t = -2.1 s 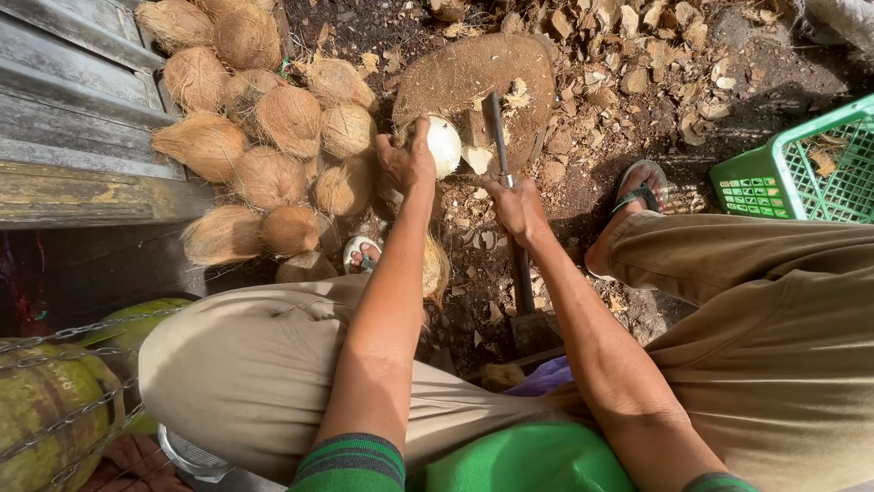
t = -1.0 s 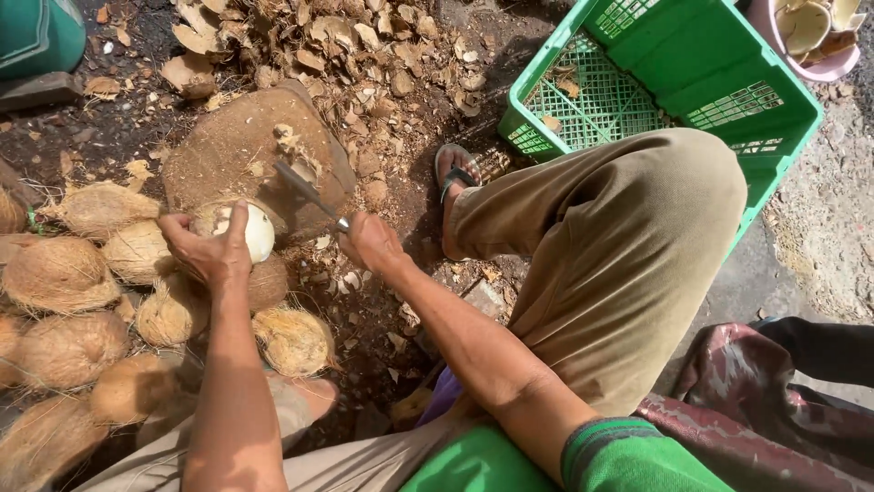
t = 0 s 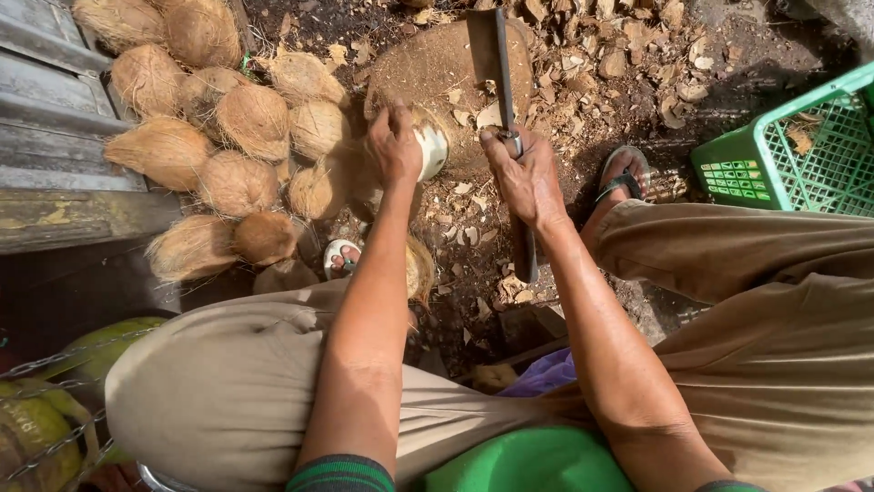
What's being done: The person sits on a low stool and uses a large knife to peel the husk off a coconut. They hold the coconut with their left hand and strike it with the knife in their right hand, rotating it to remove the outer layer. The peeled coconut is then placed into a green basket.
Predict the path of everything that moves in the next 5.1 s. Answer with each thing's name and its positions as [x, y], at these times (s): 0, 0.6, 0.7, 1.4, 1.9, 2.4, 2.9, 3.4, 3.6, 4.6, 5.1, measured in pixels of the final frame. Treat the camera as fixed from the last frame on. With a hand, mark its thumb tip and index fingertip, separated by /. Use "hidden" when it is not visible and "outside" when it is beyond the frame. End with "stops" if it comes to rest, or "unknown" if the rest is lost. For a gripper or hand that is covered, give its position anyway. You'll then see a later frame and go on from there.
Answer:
large knife with dark handle: [509, 130] [475, 172] [475, 163] [475, 185] [477, 186] [481, 158] [481, 152] [474, 191] [477, 190] [505, 143] [487, 161]
left hand: [396, 106]/[407, 126] [402, 113]/[409, 122] [400, 111]/[406, 121] [399, 108]/[405, 117] [410, 110]/[397, 119] [400, 114]/[401, 119] [401, 120]/[401, 119] [414, 111]/[399, 115] [411, 110]/[400, 121] [413, 110]/[427, 113] [413, 107]/[423, 118]
right hand: [486, 141]/[488, 157] [454, 177]/[463, 198] [454, 171]/[464, 193] [456, 190]/[465, 204] [454, 188]/[469, 208] [458, 162]/[465, 186] [457, 155]/[462, 177] [451, 197]/[457, 210] [454, 196]/[461, 209] [477, 153]/[484, 174] [470, 172]/[476, 190]

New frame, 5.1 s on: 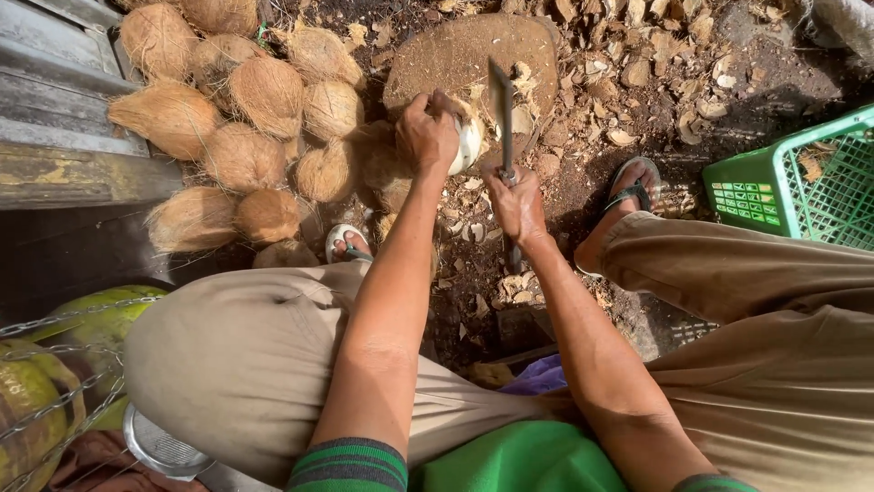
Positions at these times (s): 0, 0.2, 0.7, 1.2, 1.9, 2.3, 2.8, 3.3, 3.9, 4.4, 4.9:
partly peeled white coconut: [452, 134] [452, 140] [454, 142] [452, 138] [449, 136] [450, 140] [450, 141] [441, 154] [449, 141] [450, 142] [441, 142]
large knife with dark handle: [508, 164] [512, 157] [520, 161] [503, 179] [503, 175] [503, 192] [508, 187] [506, 181] [520, 149] [519, 155] [499, 189]
left hand: [438, 101]/[445, 113] [441, 104]/[448, 112] [439, 107]/[444, 115] [439, 106]/[446, 116] [435, 101]/[442, 120] [436, 96]/[442, 119] [473, 103]/[434, 102] [450, 124]/[422, 120] [435, 106]/[427, 117] [438, 109]/[431, 119] [428, 107]/[422, 119]
right hand: [490, 173]/[494, 192] [487, 163]/[490, 181] [492, 158]/[497, 180] [481, 187]/[488, 207] [484, 178]/[491, 170] [483, 189]/[494, 207] [484, 185]/[497, 209] [485, 180]/[493, 202] [497, 154]/[499, 162] [494, 158]/[496, 167] [480, 193]/[486, 211]

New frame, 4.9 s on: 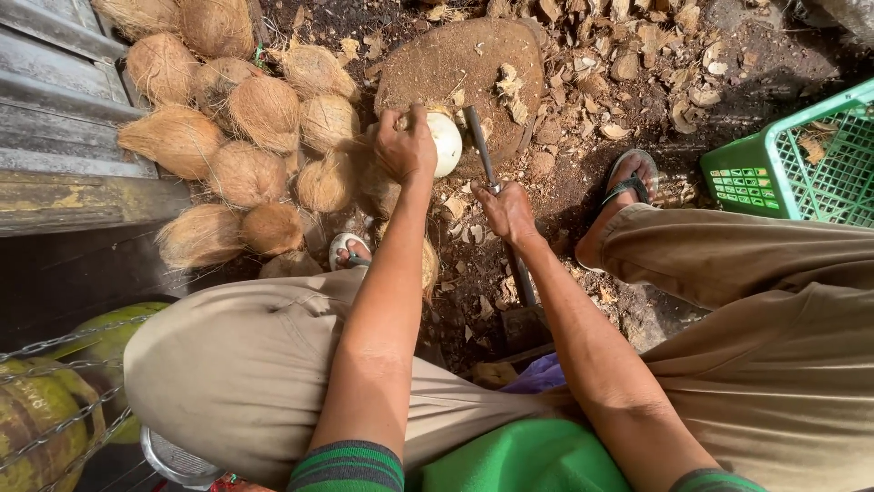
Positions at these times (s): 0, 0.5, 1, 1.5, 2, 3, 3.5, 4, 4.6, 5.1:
large knife with dark handle: [493, 184] [510, 157] [515, 149] [490, 195] [517, 158] [510, 150] [504, 166] [494, 161] [491, 176] [498, 196]
left hand: [416, 108]/[412, 121] [415, 113]/[417, 126] [417, 113]/[418, 125] [401, 108]/[397, 137] [435, 99]/[435, 124] [427, 104]/[430, 114] [430, 93]/[415, 121] [431, 114]/[422, 126] stops
right hand: [475, 189]/[482, 207] [478, 151]/[481, 171] [485, 148]/[485, 169] [471, 195]/[479, 214] [493, 159]/[501, 180] [481, 154]/[488, 178] [484, 171]/[497, 195] [473, 166]/[472, 177] [477, 194]/[479, 204] [475, 193]/[482, 208]

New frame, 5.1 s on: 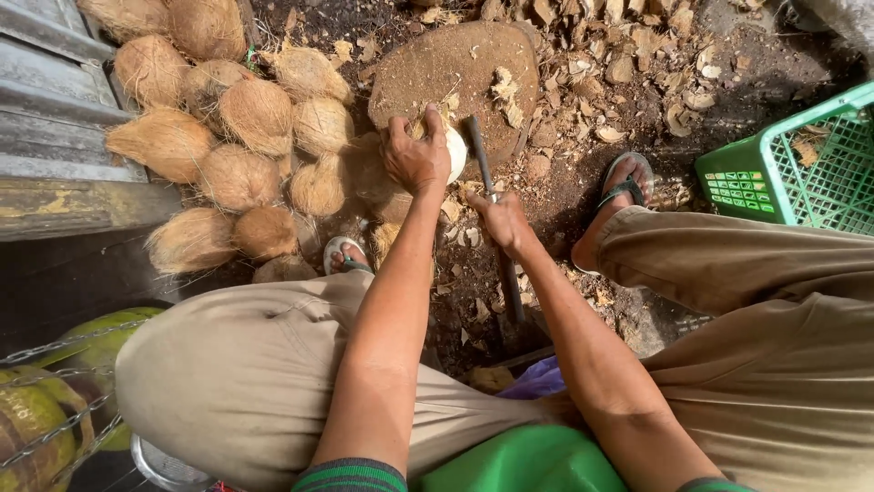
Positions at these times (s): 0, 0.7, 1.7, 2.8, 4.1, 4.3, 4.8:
large knife with dark handle: [490, 193] [490, 183] [493, 176] [490, 185] [481, 175] [476, 176] [505, 148]
left hand: [428, 106]/[411, 121] [447, 111]/[426, 117] [421, 101]/[393, 111] [414, 116]/[412, 122] [415, 105]/[399, 112] [437, 109]/[413, 107] [401, 108]/[403, 120]
right hand: [467, 190]/[474, 205] [468, 185]/[476, 206] [470, 180]/[483, 188] [476, 185]/[483, 188] [465, 184]/[471, 193] [461, 182]/[471, 190] [478, 144]/[479, 162]

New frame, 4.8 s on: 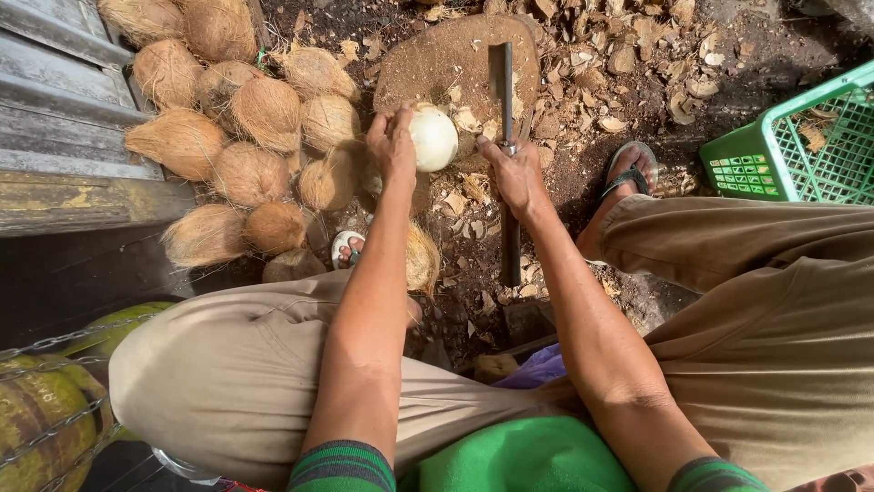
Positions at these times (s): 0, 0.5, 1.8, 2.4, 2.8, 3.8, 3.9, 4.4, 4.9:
large knife with dark handle: [508, 144] [513, 139] [491, 177] [488, 155] [528, 126] [510, 172] [506, 168] [497, 150] [482, 167]
left hand: [407, 109]/[410, 120] [423, 112]/[423, 115] [444, 114]/[404, 113] [423, 105]/[406, 119] [413, 101]/[416, 121] [424, 111]/[425, 121] [418, 112]/[424, 121] [404, 103]/[409, 118] [410, 102]/[411, 114]
right hand: [482, 141]/[483, 159] [486, 141]/[486, 162] [476, 184]/[489, 185] [469, 163]/[481, 161] [504, 132]/[510, 143] [490, 178]/[496, 189] [486, 176]/[497, 194] [473, 152]/[483, 175] [461, 168]/[470, 182]

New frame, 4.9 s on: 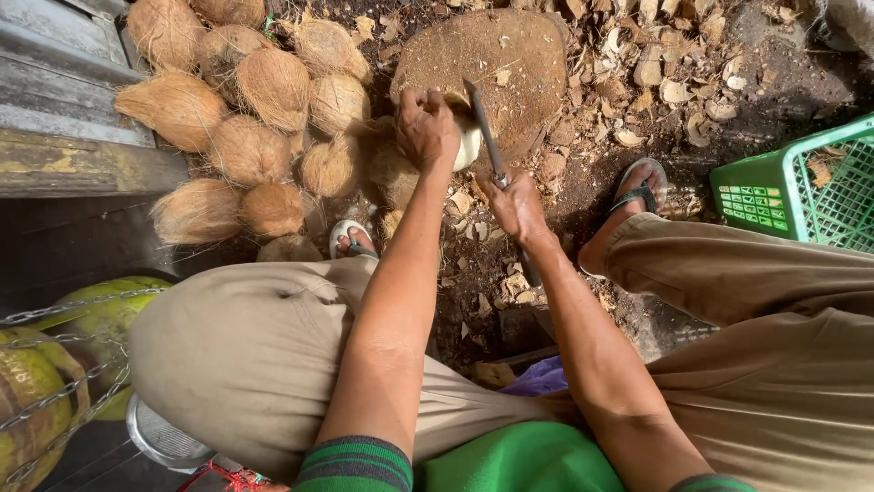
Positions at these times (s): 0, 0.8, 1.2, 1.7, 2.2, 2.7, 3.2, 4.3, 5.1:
large knife with dark handle: [498, 174] [494, 172] [519, 157] [516, 168] [505, 174] [546, 143] [530, 149] [499, 197] [514, 166]
left hand: [428, 97]/[427, 111] [428, 105]/[426, 113] [436, 99]/[431, 107] [463, 96]/[421, 107] [467, 121]/[422, 112] [443, 96]/[440, 118] [444, 105]/[442, 122] [439, 104]/[437, 117] [434, 97]/[435, 111]
right hand: [478, 174]/[484, 188] [479, 173]/[484, 192] [491, 159]/[507, 182] [496, 169]/[495, 183] [491, 180]/[500, 199] [514, 141]/[517, 168] [502, 150]/[502, 175] [479, 189]/[485, 210] [492, 161]/[495, 186]

